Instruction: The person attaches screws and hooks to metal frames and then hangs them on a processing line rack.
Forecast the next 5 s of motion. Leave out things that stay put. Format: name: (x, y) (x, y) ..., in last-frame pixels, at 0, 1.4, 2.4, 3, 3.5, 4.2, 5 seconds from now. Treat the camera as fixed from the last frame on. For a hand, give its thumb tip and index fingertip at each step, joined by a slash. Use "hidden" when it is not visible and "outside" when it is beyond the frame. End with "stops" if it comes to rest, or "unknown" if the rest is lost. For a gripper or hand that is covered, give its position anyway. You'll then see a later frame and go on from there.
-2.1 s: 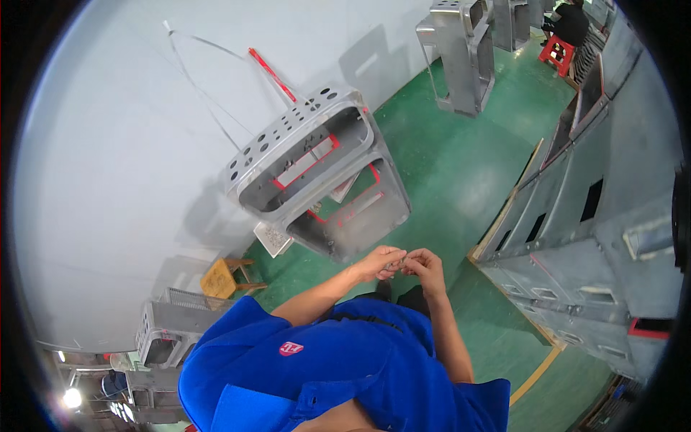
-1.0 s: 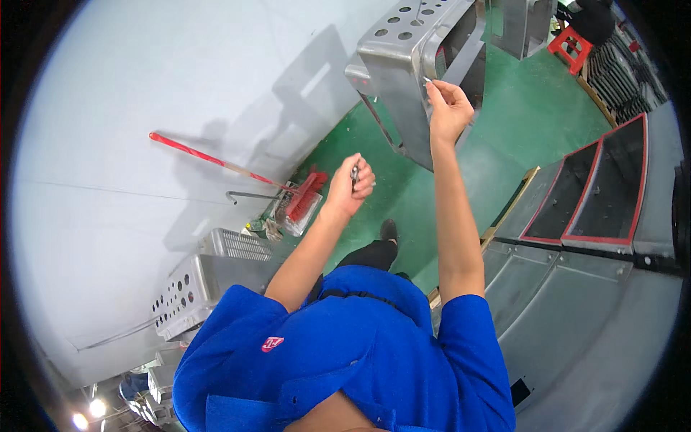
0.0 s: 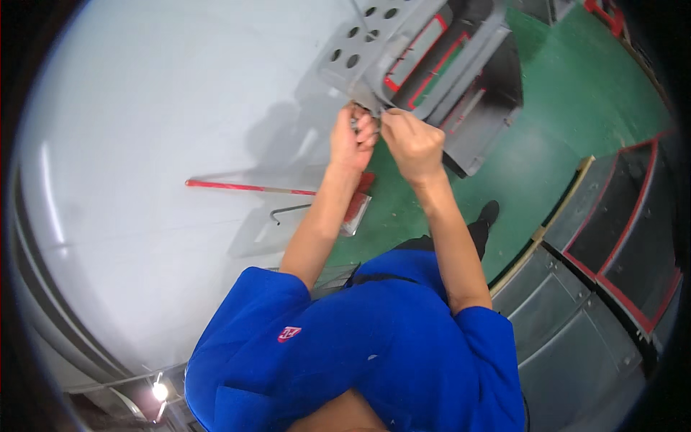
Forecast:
handful of small metal screws: (354, 124) (365, 123) hidden (429, 191) (416, 195) (404, 163) (416, 179)
small metal screw: hidden (469, 118) (511, 45) (549, 103) (504, 187) (474, 197) hidden
left hand: (351, 104)/(356, 116) (348, 97)/(348, 111) (363, 169)/(364, 179) (436, 176)/(431, 193) (428, 184)/(420, 195) (418, 151)/(410, 161) (427, 170)/(421, 179)
right hand: (389, 123)/(389, 119) (472, 124)/(472, 120) (519, 52)/(517, 51) (553, 107)/(552, 108) (508, 188)/(506, 189) (479, 199)/(476, 199) (476, 219)/(474, 220)

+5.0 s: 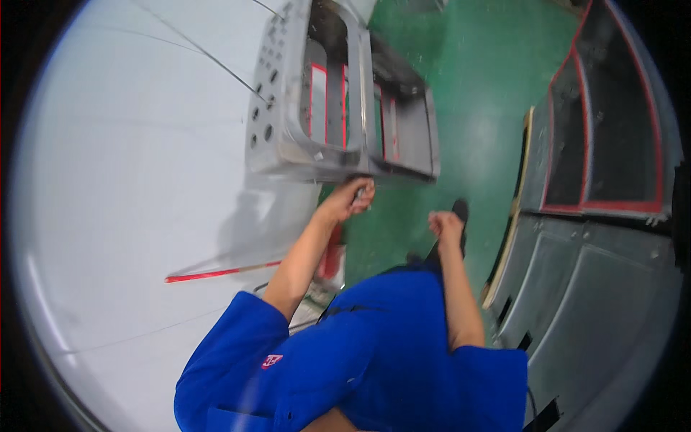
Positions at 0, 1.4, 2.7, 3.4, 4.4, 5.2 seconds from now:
handful of small metal screws: (361, 193) (436, 169) (398, 75) (388, 80) hidden hidden
left hand: (368, 182)/(365, 191) (438, 141)/(444, 159) (384, 72)/(397, 73) (378, 76)/(385, 77) outside/(407, 1) outside
right hand: (439, 215)/(437, 216) (442, 148)/(443, 145) outside outside outside (415, 11)/(416, 12)

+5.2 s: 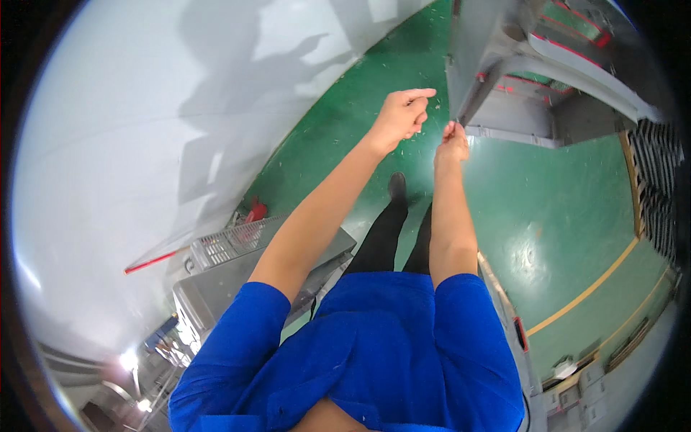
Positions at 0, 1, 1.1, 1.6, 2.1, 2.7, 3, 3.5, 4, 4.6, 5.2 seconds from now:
handful of small metal screws: hidden hidden hidden (521, 188) (462, 166) (467, 162) (487, 153) (534, 166) (575, 181) (594, 161) (601, 85)
small metal screw: hidden hidden hidden hidden (495, 105) (474, 83) (488, 78) hidden hidden hidden hidden
gray metal frame with red tape: (540, 70) (554, 73) (554, 73) (554, 73) (554, 73) (554, 73) (554, 73) (554, 73) (554, 73) (554, 73) (559, 49)
left hand: (425, 101)/(432, 94) (486, 140)/(481, 132) (489, 161)/(483, 153) (543, 170)/(531, 162) (480, 142)/(468, 133) (488, 140)/(462, 122) (505, 133)/(483, 113) (520, 136)/(506, 119) (580, 159)/(587, 166) (596, 147)/(600, 152) (604, 78)/(598, 70)
right hand: (458, 124)/(457, 124) (472, 141)/(471, 141) (481, 157)/(479, 153) (536, 185)/(538, 179) (497, 109)/(495, 107) (476, 88)/(476, 87) (491, 79)/(491, 77) (504, 74)/(505, 76) (594, 195)/(601, 187) (629, 165)/(630, 166) (578, 100)/(578, 100)

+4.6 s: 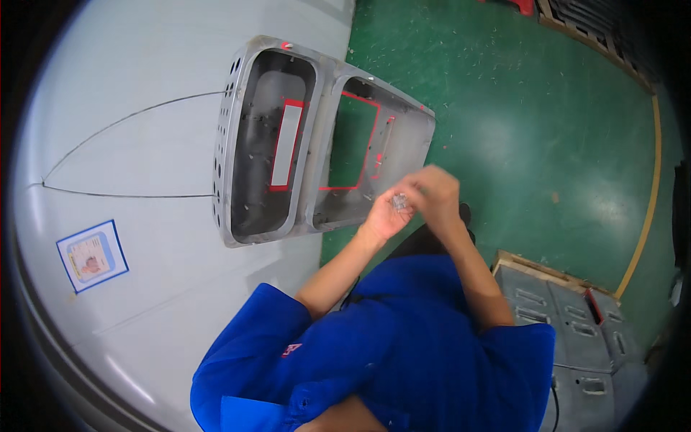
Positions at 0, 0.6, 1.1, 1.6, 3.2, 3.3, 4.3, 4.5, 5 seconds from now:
handful of small metal screws: (399, 202) (375, 118) (379, 109) (402, 131) outside outside hidden hidden outside
gray metal frame with red tape: (318, 140) (319, 148) (322, 137) (313, 125) stops
left hand: (399, 184)/(408, 184) (374, 104)/(376, 95) (375, 99)/(378, 102) (400, 118)/(402, 114) outside outside outside outside outside
right hand: (409, 188)/(411, 187) (431, 104)/(432, 103) (432, 98)/(435, 101) (449, 100)/(452, 89) outside outside outside outside outside

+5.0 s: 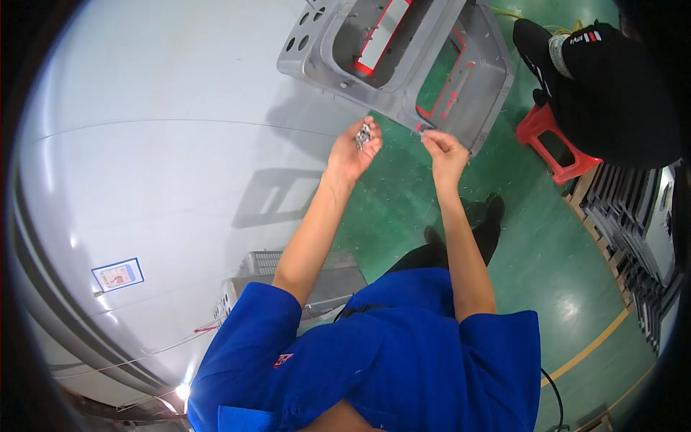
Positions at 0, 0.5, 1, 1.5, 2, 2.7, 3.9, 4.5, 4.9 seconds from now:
handful of small metal screws: (363, 135) (363, 112) (358, 105) (356, 110) (445, 194) (463, 139) (393, 132) (452, 129) (446, 81)
small metal screw: (420, 133) (412, 112) (406, 103) (399, 104) hidden hidden hidden hidden hidden
small metal screw: hidden hidden hidden hidden hidden (564, 32) outside outside outside
gray metal frame with red tape: (405, 65) (405, 65) (405, 65) (405, 65) (405, 65) (404, 47) (402, 28) (418, 8) (418, 8)
left hand: (362, 122)/(368, 120) (361, 99)/(365, 99) (355, 89)/(361, 91) (354, 95)/(361, 97) (455, 176)/(463, 178) (456, 115)/(470, 120) (387, 108)/(391, 104) (453, 98)/(458, 99) (442, 55)/(454, 55)
right hand: (426, 139)/(428, 135) (418, 115)/(422, 116) (408, 102)/(410, 105) (401, 105)/(402, 109) (459, 181)/(464, 170) (510, 65)/(507, 65) outside (460, 115)/(458, 106) (506, 41)/(504, 39)

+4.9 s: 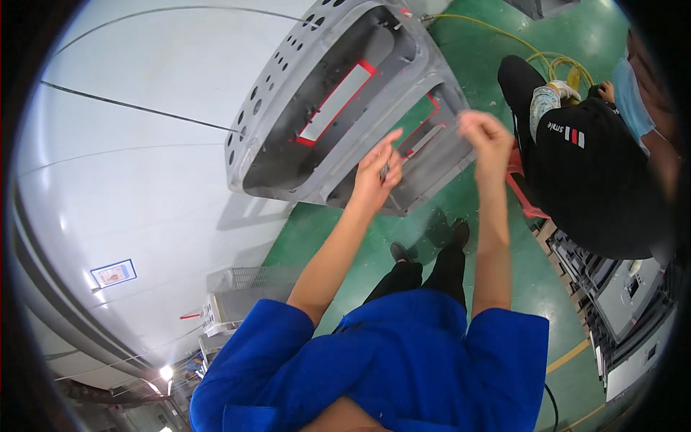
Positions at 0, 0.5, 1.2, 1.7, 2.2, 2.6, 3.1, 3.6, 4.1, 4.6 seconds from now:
handful of small metal screws: (384, 172) (387, 150) (371, 151) (367, 160) (373, 169) (377, 168) (382, 163) (378, 160) (378, 261) (332, 323)
small metal screw: (407, 12) (407, 12) (407, 12) (407, 12) (403, 35) (415, 34) (416, 23) hidden hidden hidden
small metal screw: (459, 117) (502, 132) (473, 137) hidden hidden hidden hidden hidden hidden hidden
gray metal frame with red tape: (356, 113) (375, 100) (362, 110) (350, 111) (341, 115) (345, 118) (351, 114) (358, 119) (364, 109) (364, 109)
left hand: (384, 143)/(400, 137) (379, 126)/(387, 142) (365, 132)/(371, 146) (362, 141)/(369, 157) (367, 149)/(375, 162) (375, 150)/(379, 158) (381, 143)/(384, 158) (376, 142)/(384, 151) (379, 252)/(388, 245) (324, 311)/(334, 312)
right hand: (462, 124)/(461, 120) (503, 133)/(506, 131) (475, 138)/(477, 137) (466, 107)/(470, 105) (425, 46)/(424, 37) (434, 39)/(441, 39) (432, 25)/(446, 34) (445, 27)/(448, 40) (452, 190)/(452, 203) (330, 323)/(332, 316)

